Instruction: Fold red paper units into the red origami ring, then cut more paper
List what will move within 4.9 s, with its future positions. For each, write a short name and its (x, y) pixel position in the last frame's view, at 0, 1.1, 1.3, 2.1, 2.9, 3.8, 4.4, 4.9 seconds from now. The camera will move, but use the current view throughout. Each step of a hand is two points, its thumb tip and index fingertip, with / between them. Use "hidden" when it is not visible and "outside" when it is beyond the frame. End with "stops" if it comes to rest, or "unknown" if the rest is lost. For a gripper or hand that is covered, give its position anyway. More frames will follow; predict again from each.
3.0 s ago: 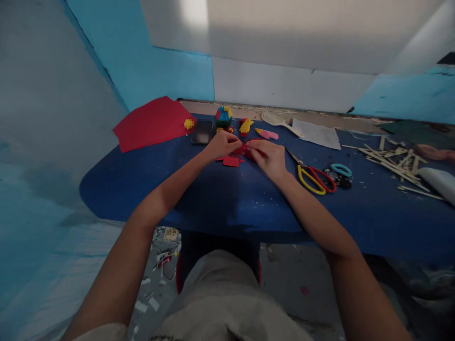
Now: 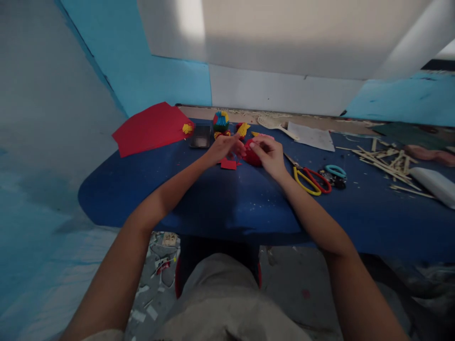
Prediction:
left hand: (243, 133)/(243, 152) (244, 151)/(243, 154) (243, 153)/(242, 154) (245, 152)/(243, 156) (245, 147)/(245, 153) (246, 147)/(246, 149) (244, 154)/(245, 155) (242, 148)/(241, 152)

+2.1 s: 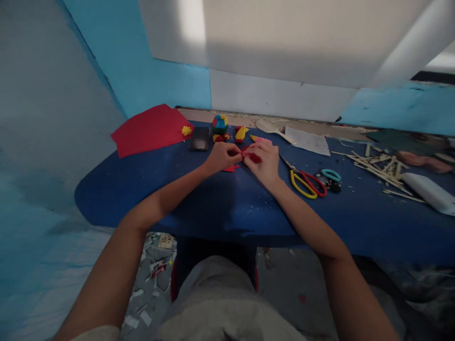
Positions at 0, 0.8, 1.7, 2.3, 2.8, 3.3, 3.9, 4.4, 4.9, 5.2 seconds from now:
left hand: (243, 155)/(241, 158) (243, 150)/(243, 156) (244, 150)/(244, 152) (242, 157)/(243, 158) (240, 150)/(239, 155) (236, 145)/(239, 151) (242, 149)/(238, 157) (241, 152)/(244, 151) (242, 159)/(247, 157) (244, 160)/(245, 162)
right hand: (243, 154)/(241, 156) (246, 151)/(245, 151) (248, 146)/(247, 147) (244, 155)/(242, 156) (243, 152)/(242, 153) (242, 155)/(235, 151) (244, 152)/(240, 151) (245, 153)/(243, 150) (246, 157)/(245, 154) (243, 157)/(242, 158)

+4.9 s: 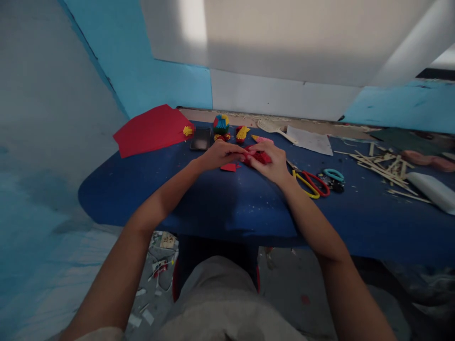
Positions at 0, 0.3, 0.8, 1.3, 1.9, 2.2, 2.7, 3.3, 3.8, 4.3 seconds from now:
small red paper rectangle: (228, 168) (228, 168) (228, 168) (228, 168) (236, 153) (237, 155) (237, 179) stops
left hand: (244, 159)/(249, 157) (246, 160)/(247, 162) (241, 159)/(243, 159) (238, 162)/(236, 158) (233, 155)/(233, 152) (236, 155)/(232, 155) (241, 156)/(239, 155) (240, 160)/(241, 153) (240, 157)/(238, 159) (241, 157)/(238, 160)
right hand: (247, 157)/(246, 154) (245, 157)/(244, 158) (244, 160)/(242, 156) (246, 160)/(244, 161) (243, 158)/(242, 152) (243, 157)/(242, 161) (243, 159)/(241, 159) (242, 157)/(241, 157) (240, 153)/(240, 157) (243, 149)/(244, 146)

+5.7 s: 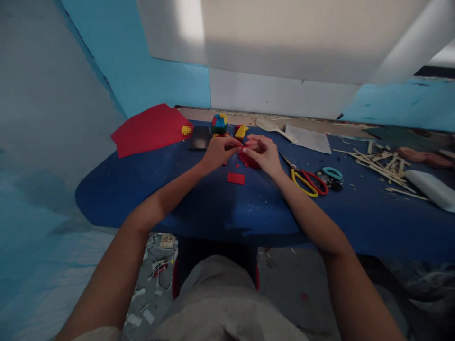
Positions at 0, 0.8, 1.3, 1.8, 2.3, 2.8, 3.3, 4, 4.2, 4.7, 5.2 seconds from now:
left hand: (241, 149)/(243, 149) (242, 149)/(237, 153) (243, 154)/(239, 157) stops
right hand: (241, 150)/(242, 145) (241, 155)/(241, 146) (244, 150)/(240, 150) (245, 158)/(240, 155) (247, 153)/(238, 153) (246, 153)/(236, 153) (243, 152)/(247, 140) (242, 156)/(240, 156) (243, 153)/(243, 155) (245, 150)/(246, 153) (242, 149)/(244, 151)

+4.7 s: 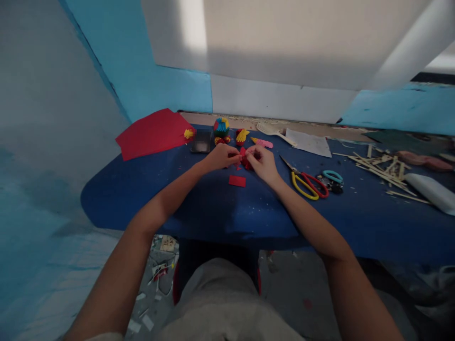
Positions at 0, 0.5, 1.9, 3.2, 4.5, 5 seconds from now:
small folded red paper unit: (242, 152) (243, 154) (255, 146) (247, 150) (251, 152) (252, 152)
left hand: (241, 157)/(238, 164) (240, 156)/(238, 161) (245, 142)/(239, 146) (249, 142)/(250, 156) (250, 155)/(249, 160) (250, 154)/(249, 159)
right hand: (246, 153)/(247, 156) (243, 153)/(245, 154) (252, 148)/(252, 149) (252, 150)/(251, 153) stops

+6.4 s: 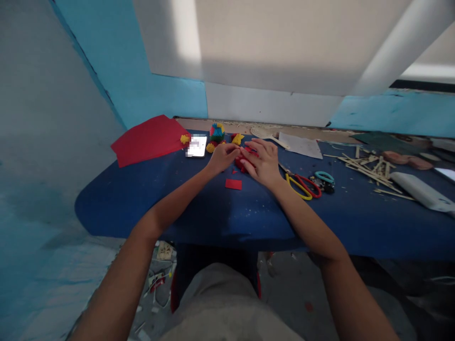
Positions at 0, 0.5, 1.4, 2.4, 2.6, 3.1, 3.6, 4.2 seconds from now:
right hand: (243, 159)/(238, 153) (248, 153)/(245, 151) (248, 149)/(246, 154) (246, 155)/(243, 156) (246, 157)/(242, 157) (242, 158)/(240, 159) stops

